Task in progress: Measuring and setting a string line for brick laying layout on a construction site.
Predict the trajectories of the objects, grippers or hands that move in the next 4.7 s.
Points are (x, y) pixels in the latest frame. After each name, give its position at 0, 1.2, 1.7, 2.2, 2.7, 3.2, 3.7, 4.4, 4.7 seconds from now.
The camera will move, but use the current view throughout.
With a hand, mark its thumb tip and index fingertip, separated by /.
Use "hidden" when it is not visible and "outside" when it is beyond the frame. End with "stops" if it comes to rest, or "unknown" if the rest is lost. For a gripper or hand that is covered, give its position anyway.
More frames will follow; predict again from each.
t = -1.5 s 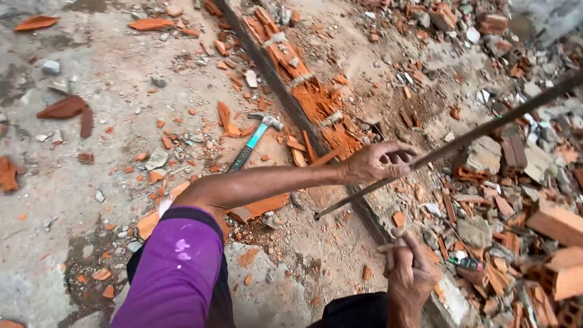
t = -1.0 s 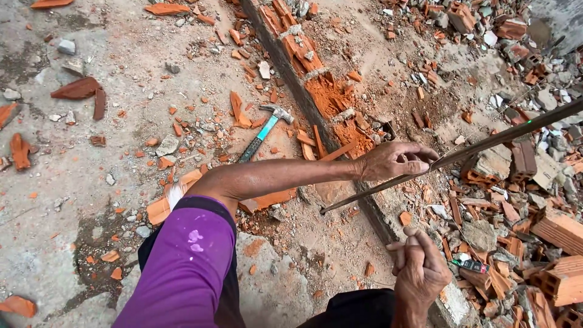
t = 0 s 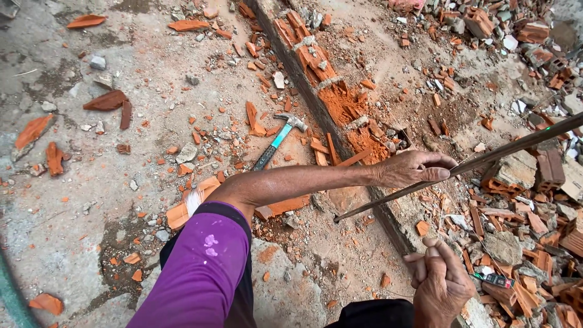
white string line: (442, 210) (436, 201) (457, 208) (481, 165) (463, 140) (459, 134) (457, 143) stops
left hand: (445, 176)/(457, 171) (461, 167)/(479, 153) (459, 164)/(467, 151) (467, 157)/(467, 151) (460, 147)/(458, 145) (457, 145)/(451, 145) (455, 147)/(449, 145) (458, 147)/(451, 144) (460, 149)/(452, 146)
right hand: (436, 247)/(426, 239) (418, 240)/(426, 223) (450, 243)/(461, 233) (507, 195)/(503, 191) (489, 129)/(478, 127) (481, 117)/(462, 114) (475, 127)/(460, 130) (471, 131)/(461, 133) (468, 129)/(459, 129)

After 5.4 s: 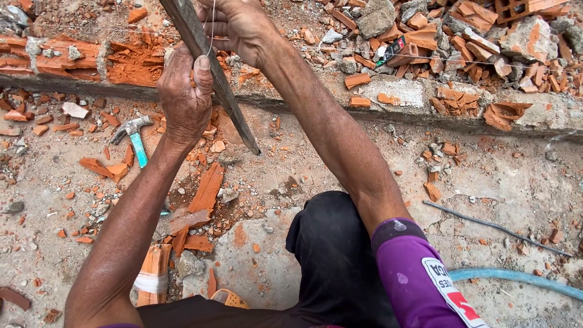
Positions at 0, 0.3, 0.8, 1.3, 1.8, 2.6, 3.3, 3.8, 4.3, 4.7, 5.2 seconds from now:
white string line: (211, 38) (215, 44) (221, 53) (209, 75) (201, 65) (200, 42) (193, 31) (193, 33) (199, 48) (216, 54) (218, 54)
left hand: (203, 58)/(207, 52) (205, 62)/(208, 53) (204, 65)/(206, 57) (203, 63)/(207, 53) (204, 63)/(202, 52) (198, 43)/(185, 55) (196, 42)/(181, 36) (196, 41)/(180, 34) (205, 43)/(186, 37) (202, 43)/(188, 45) (202, 44)/(187, 42)
right hand: outside/(202, 12) (211, 16)/(211, 22) (246, 65)/(242, 70) (223, 114)/(215, 109) (207, 134)/(202, 110) (248, 42)/(248, 35) (205, 24)/(204, 24) (206, 26)/(193, 22) (209, 35)/(192, 20) (255, 67)/(256, 71) (247, 58)/(256, 52)

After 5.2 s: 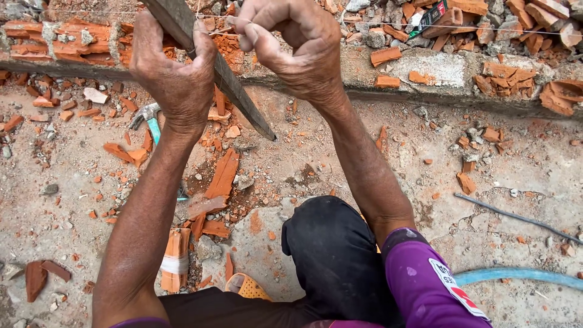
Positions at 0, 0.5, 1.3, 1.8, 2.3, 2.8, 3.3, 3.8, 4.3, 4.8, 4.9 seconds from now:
white string line: (215, 31) (211, 30) (193, 16) (192, 13) (194, 13) (194, 16) (198, 17) (195, 16) (194, 11) (197, 15) (199, 16)
right hand: (246, 34)/(256, 27) (257, 60)/(245, 49) (203, 10)/(202, 13) (208, 4)/(200, 3) (205, 4)/(196, 2) (203, 6)/(198, 4) (212, 8)/(213, 14) (237, 9)/outside (255, 27)/(254, 9) (241, 42)/(240, 37) (236, 30)/(240, 26)

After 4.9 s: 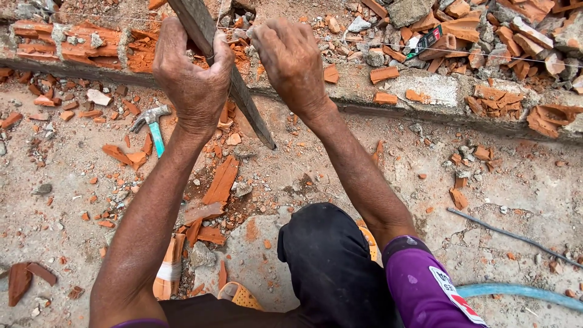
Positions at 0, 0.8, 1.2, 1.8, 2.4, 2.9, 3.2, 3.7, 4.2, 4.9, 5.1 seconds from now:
white string line: (221, 24) (213, 19) (215, 17) (216, 22) (231, 32) (240, 33) (244, 29) (226, 16) (227, 12) (219, 5) (221, 3)
left hand: (216, 32)/(205, 29) (216, 34)/(202, 27) (216, 34)/(202, 22) (216, 34)/(203, 32) (211, 32)/(197, 34) (201, 31)/(176, 10) (207, 22)/(210, 28) (207, 8)/outside (211, 3)/(210, 3) outside outside
right hand: (254, 38)/(258, 34) (228, 14)/(217, 5) (224, 7)/(211, 9) (227, 16)/(219, 16) (262, 37)/(265, 37) (276, 32)/(277, 29) (282, 26)/(280, 29) (252, 29)/(238, 8) (235, 13)/(239, 3) outside outside

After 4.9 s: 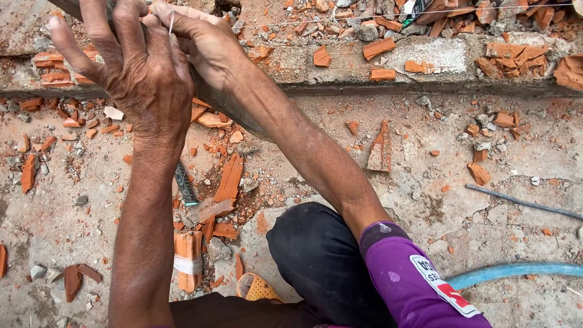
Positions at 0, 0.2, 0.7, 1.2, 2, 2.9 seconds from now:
white string line: (171, 24) (170, 23) (172, 29) (175, 49) (177, 70) (171, 83)
left hand: (160, 17)/(157, 17) (164, 17)/(159, 14) (164, 25)/(160, 24) (155, 23)/(157, 33) (128, 40)/(118, 34) (158, 88)/(159, 62)
right hand: (167, 15)/(154, 8) (166, 14)/(149, 15) (169, 27)/(173, 34) (184, 61)/(189, 66) (208, 78)/(198, 75) (172, 54)/(176, 53)

